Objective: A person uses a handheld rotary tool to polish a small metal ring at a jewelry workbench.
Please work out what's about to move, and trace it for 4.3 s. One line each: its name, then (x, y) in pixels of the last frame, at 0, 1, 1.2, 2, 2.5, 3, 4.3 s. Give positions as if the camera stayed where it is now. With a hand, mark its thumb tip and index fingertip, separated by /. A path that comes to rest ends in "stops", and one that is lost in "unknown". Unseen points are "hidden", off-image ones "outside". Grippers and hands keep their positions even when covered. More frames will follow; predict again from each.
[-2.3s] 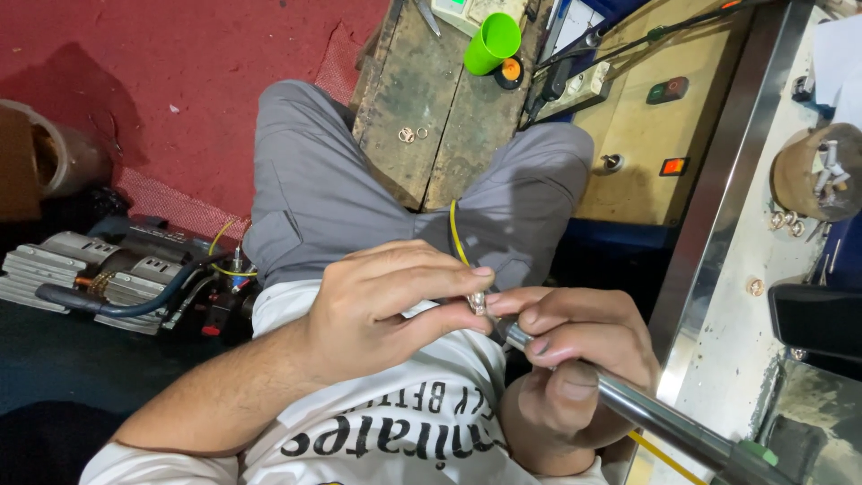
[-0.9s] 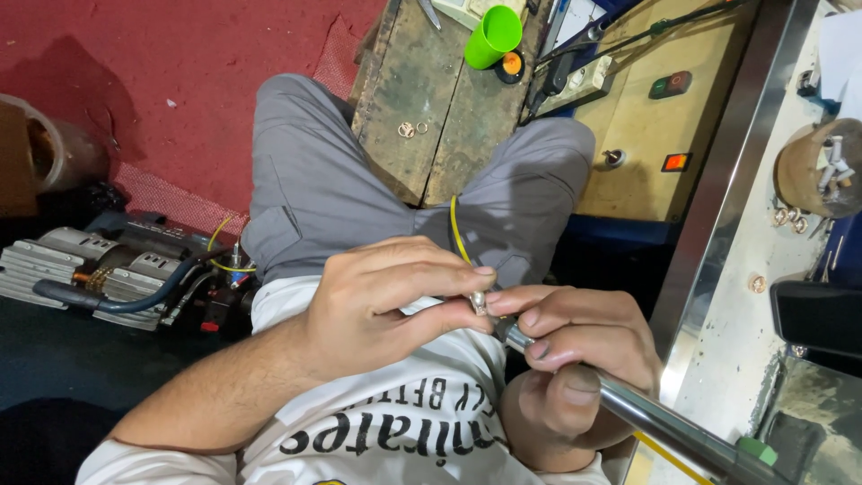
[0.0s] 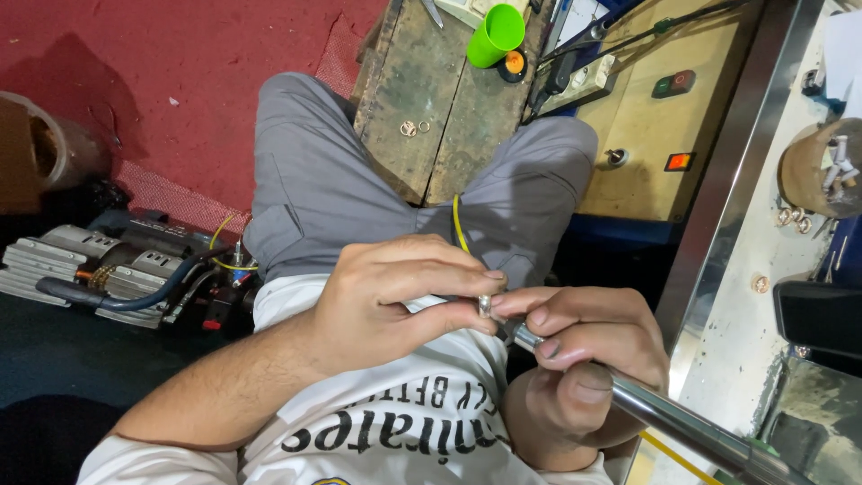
right hand: (598, 377)/(551, 350) (590, 383)/(544, 345) (594, 374)/(548, 343) (588, 370)/(545, 345) (581, 371)/(541, 344) (590, 359)/(545, 336) (591, 371)/(548, 352)

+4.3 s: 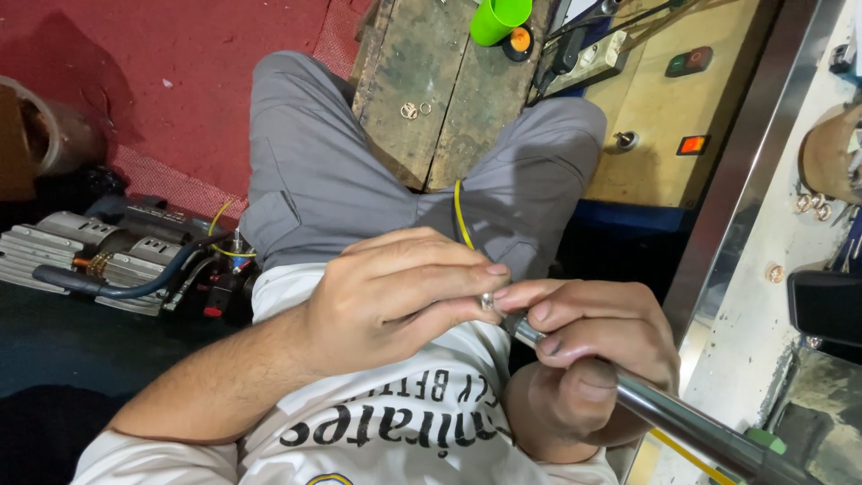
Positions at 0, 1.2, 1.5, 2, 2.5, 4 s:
silver rotary tool handpiece: (636, 395) (628, 386) (627, 386) (630, 385) (632, 387) (618, 392)
left hand: (491, 317)/(494, 282) (489, 304)/(490, 267) (491, 307)/(489, 267) (493, 313)/(486, 267) (494, 318)/(490, 268) (488, 318)/(482, 267)
right hand: (603, 374)/(554, 349) (589, 371)/(549, 332) (592, 373)/(545, 334) (595, 372)/(549, 333) (594, 371)/(549, 337) (570, 372)/(537, 341)

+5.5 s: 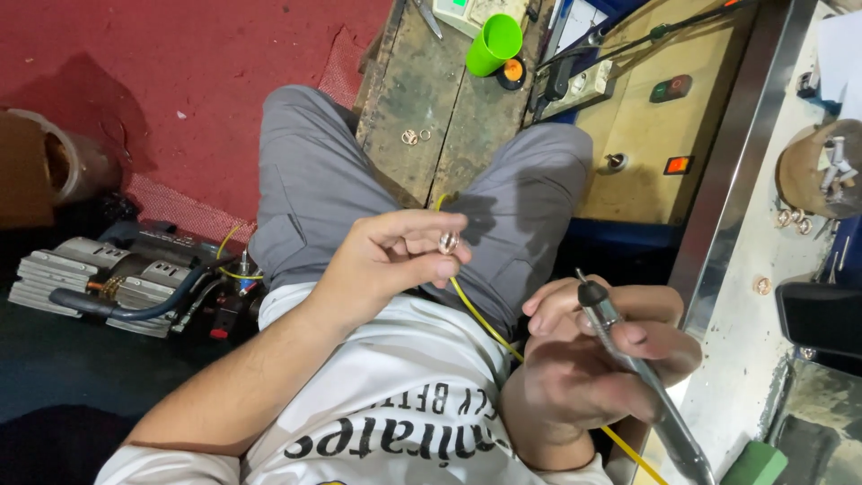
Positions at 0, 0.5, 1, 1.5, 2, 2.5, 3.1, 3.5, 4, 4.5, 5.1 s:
small rose-gold metal ring: (448, 242) (439, 242) (450, 259) (464, 268) (478, 297) (477, 296) (474, 294) stops
silver rotary tool handpiece: (641, 380) (627, 368) (612, 361) (654, 370) (612, 386) (606, 385) stops
left hand: (452, 273)/(463, 225) (427, 260)/(447, 219) (441, 284)/(451, 246) (466, 299)/(472, 254) (484, 319)/(484, 275) (481, 315)/(481, 277) (477, 311)/(475, 276) (478, 310)/(474, 281) stops
right hand: (645, 410)/(625, 335) (635, 394)/(599, 320) (595, 330)/(577, 316) (600, 356)/(558, 315) (582, 375)/(545, 341) (576, 369)/(536, 342) (575, 368)/(535, 344) (575, 358)/(541, 336) (572, 365)/(534, 339) stops

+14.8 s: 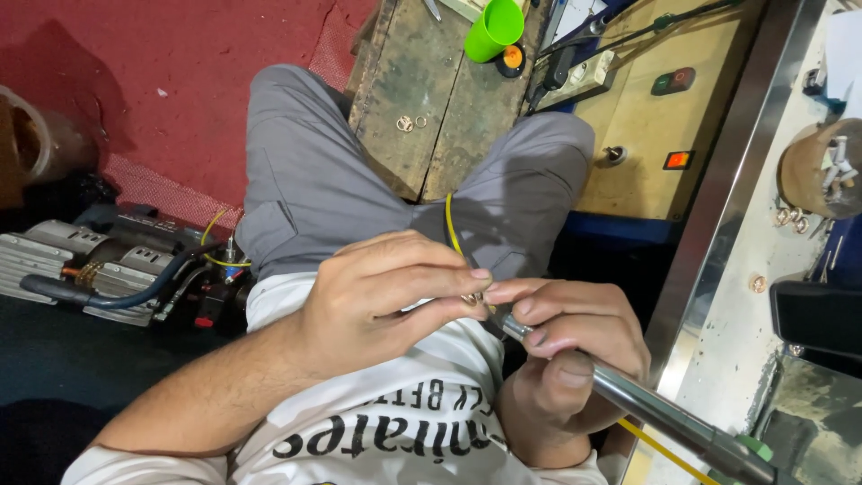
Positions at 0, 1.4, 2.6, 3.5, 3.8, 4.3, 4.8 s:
small rose-gold metal ring: (471, 296) (495, 268) (513, 302) (498, 288) (499, 289) (497, 292) (491, 289)
silver rotary tool handpiece: (618, 388) (687, 376) (699, 411) (660, 393) (650, 389) (642, 390) (634, 386)
left hand: (482, 310)/(479, 284) (495, 302)/(504, 257) (519, 317)/(528, 288) (508, 314)/(509, 270) (505, 316)/(506, 268) (504, 315)/(499, 279) (499, 311)/(493, 275)
right hand: (582, 363)/(539, 341) (650, 372)/(619, 304) (676, 413)/(601, 343) (628, 381)/(569, 337) (623, 379)/(563, 339) (616, 375)/(557, 344) (604, 367)/(550, 342)

